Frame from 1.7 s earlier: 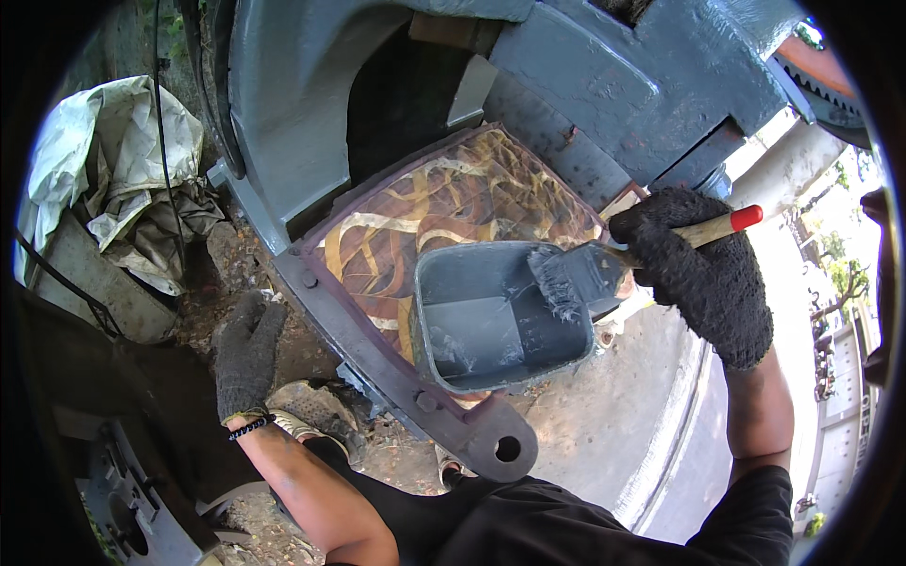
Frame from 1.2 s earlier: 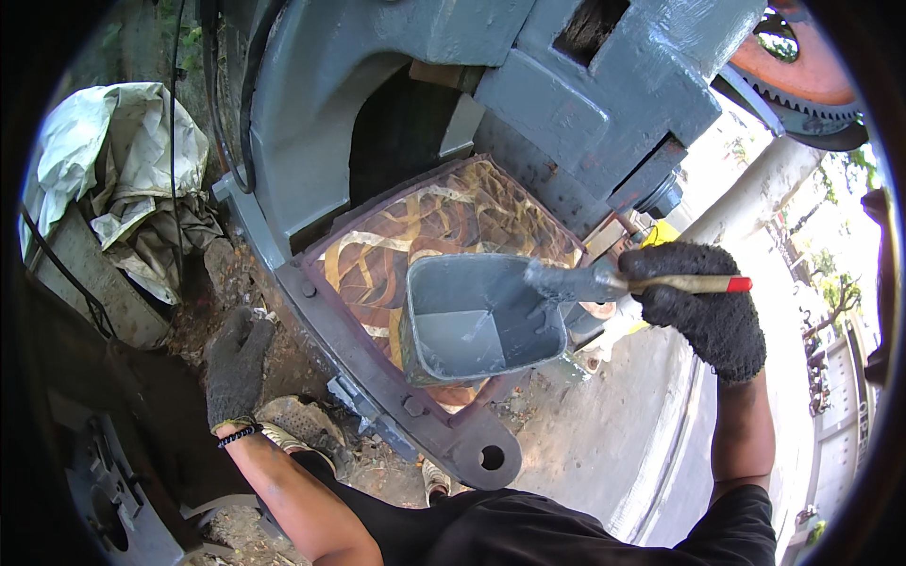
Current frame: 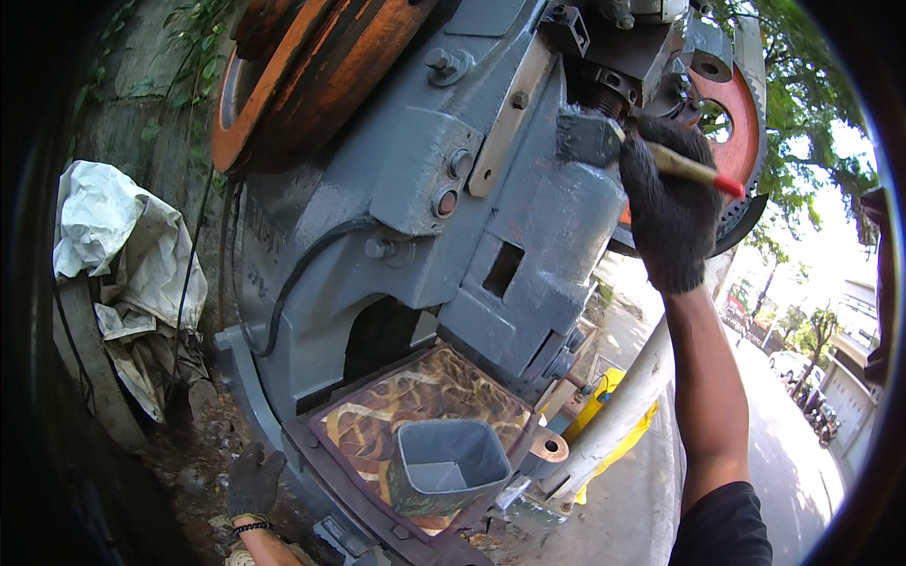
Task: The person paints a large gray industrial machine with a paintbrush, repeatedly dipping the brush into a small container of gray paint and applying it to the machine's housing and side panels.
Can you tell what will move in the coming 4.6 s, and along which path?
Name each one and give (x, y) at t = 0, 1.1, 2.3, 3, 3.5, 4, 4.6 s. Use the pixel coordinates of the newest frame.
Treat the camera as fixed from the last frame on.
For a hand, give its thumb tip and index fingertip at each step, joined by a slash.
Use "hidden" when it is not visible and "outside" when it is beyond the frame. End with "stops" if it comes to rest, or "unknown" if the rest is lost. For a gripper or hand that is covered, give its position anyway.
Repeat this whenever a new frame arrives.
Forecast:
paintbrush with red-tipped wooden handle: (637, 149) (582, 101) (555, 111) (555, 144) (525, 250) (518, 286) (555, 203)
right hand: (619, 155)/(636, 133) (600, 111)/(564, 80) (554, 119)/(541, 85) (529, 148)/(547, 129) (527, 264)/(509, 239) (514, 300)/(506, 289) (544, 205)/(544, 194)

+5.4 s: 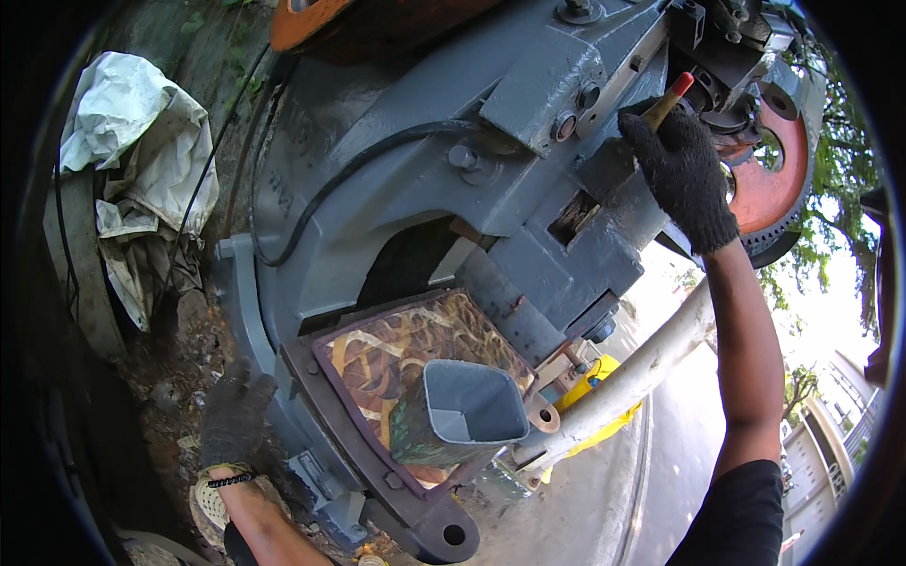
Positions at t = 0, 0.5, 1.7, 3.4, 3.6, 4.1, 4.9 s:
paintbrush with red-tipped wooden handle: (637, 133) (659, 95) (629, 135) (614, 424) (581, 421) (596, 418) (703, 190)
left hand: (269, 389)/(243, 367) (278, 386)/(249, 365) (277, 406)/(250, 387) (169, 443)/(192, 453) (141, 449)/(167, 455) (253, 439)/(244, 430) (315, 420)/(285, 406)
right hand: (636, 122)/(644, 114) (640, 80)/(649, 87) (614, 122)/(629, 130) (631, 393)/(621, 388) (596, 414)/(582, 409) (623, 414)/(604, 405) (701, 180)/(695, 167)

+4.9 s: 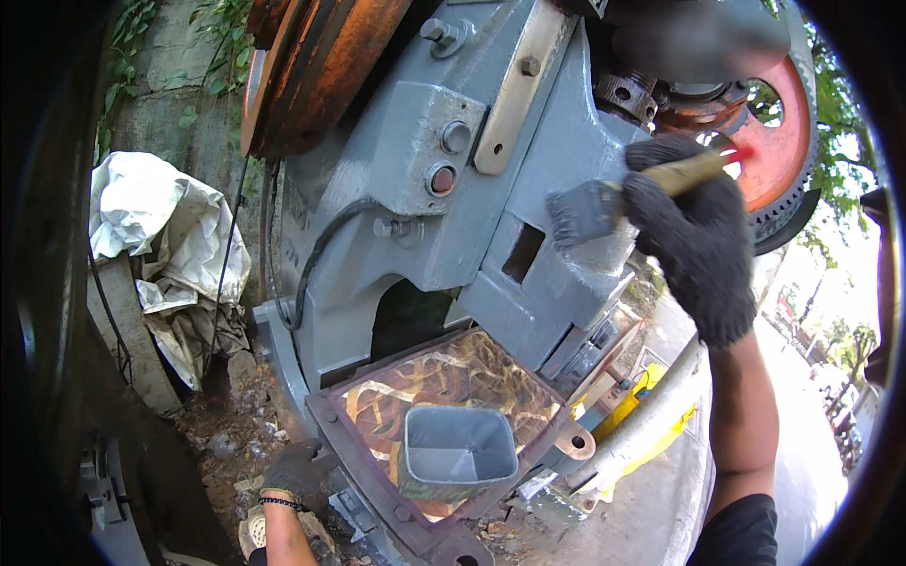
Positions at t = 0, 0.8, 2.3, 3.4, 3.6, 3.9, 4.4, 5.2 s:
paintbrush with red-tipped wooden handle: (644, 188) (639, 78) (662, 82) (594, 87) (563, 186) (505, 293) (596, 29) (482, 384)
right hand: (630, 179)/(635, 161) (642, 98)/(616, 53) (670, 116)/(652, 87) (608, 101)/(567, 69) (585, 198)/(549, 183) (523, 303)/(500, 281) (575, 32)/(583, 14) (497, 398)/(491, 384)

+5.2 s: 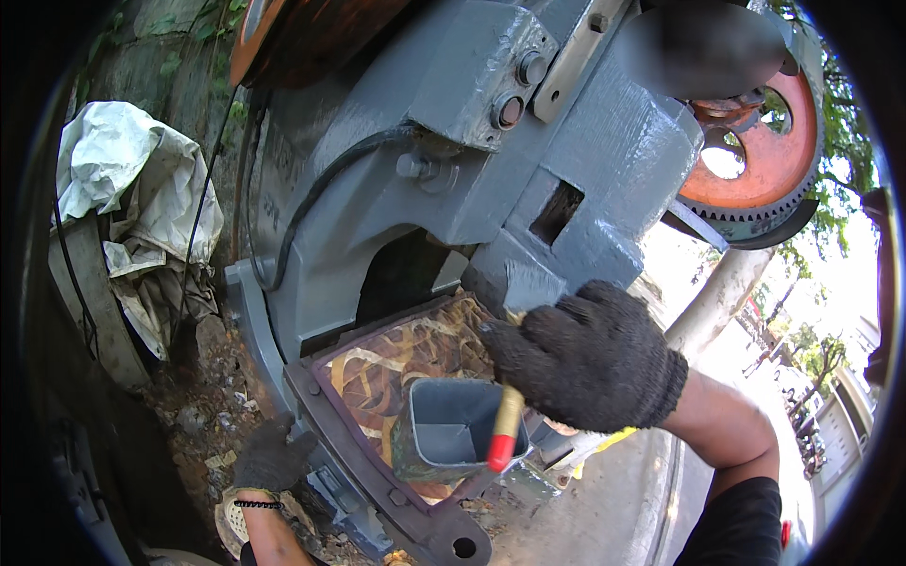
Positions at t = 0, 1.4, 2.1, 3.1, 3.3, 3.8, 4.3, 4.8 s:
paintbrush with red-tipped wooden handle: (515, 354) (590, 475) (598, 467) (605, 463) stops
left hand: (314, 440)/(289, 419) (592, 132)/(573, 107) (546, 124)/(555, 98) (569, 127)/(558, 107) (573, 128)/(563, 107) (582, 131)/(569, 115) (578, 130)/(570, 111) (571, 132)/(563, 111)
right hand: (532, 370)/(527, 354) (602, 471)/(595, 465) (602, 471)/(600, 470) (607, 466)/(605, 464) (608, 465)/(604, 462) (610, 462)/(607, 459) (614, 460)/(607, 467) (604, 468)/(603, 468)

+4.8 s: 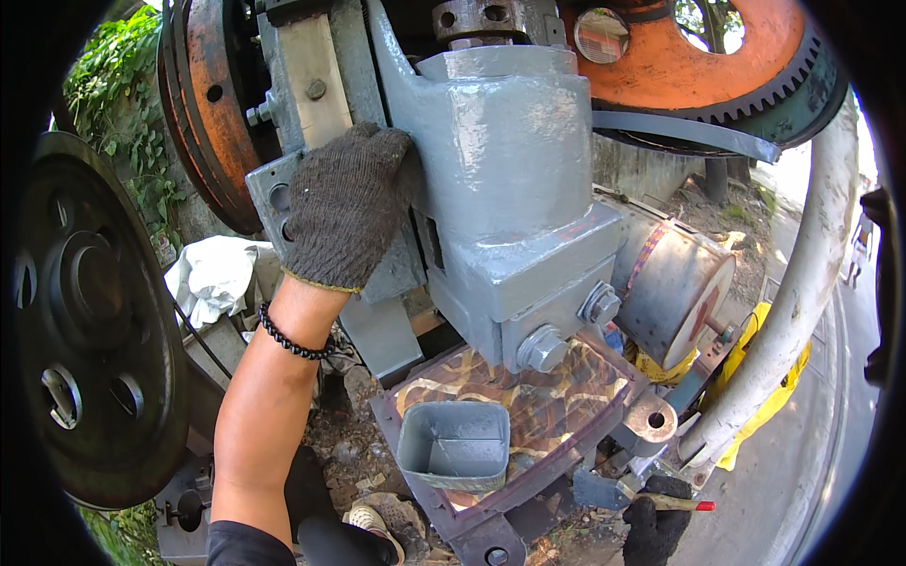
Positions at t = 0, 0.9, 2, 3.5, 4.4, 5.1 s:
paintbrush with red-tipped wooden handle: (637, 497) (637, 497) (643, 485) (416, 471) (359, 433) (348, 436)
left hand: (407, 166)/(395, 151) (396, 168)/(389, 159) (342, 415)/(339, 408) (400, 464)/(428, 438) (349, 436)/(351, 423) (335, 434)/(343, 423)
right hand: (628, 499)/(638, 497) (634, 498)/(646, 489) (652, 487)/(646, 480) (597, 447)/(611, 443) (420, 116)/(398, 105) (478, 108)/(460, 103)

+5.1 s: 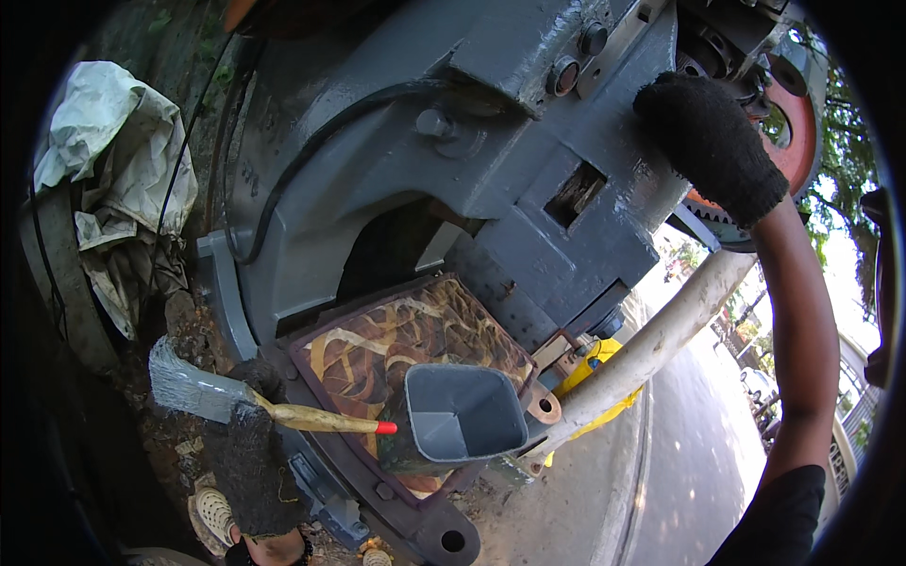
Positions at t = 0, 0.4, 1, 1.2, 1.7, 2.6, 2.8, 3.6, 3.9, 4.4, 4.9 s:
paintbrush with red-tipped wooden handle: (266, 410) (258, 408) (244, 401) (245, 402) (248, 397) (234, 391) (229, 395) (227, 391) (222, 389) (212, 384) (193, 377)
left hand: (255, 409)/(248, 386) (238, 404)/(241, 386) (223, 403)/(226, 381) (227, 404)/(227, 383) (228, 400)/(226, 379) (221, 398)/(216, 376) (206, 402)/(209, 383) (211, 399)/(208, 380) (215, 401)/(204, 379) (191, 377)/(210, 353) (187, 385)/(188, 353)
right hand: (667, 131)/(644, 108) (654, 125)/(642, 108) (693, 142)/(683, 116) (697, 150)/(691, 126) (666, 126)/(647, 97) (683, 134)/(670, 105) (670, 132)/(649, 100) (692, 132)/(686, 113) (705, 177)/(699, 155) (702, 307)/(695, 295) (607, 397)/(600, 396)

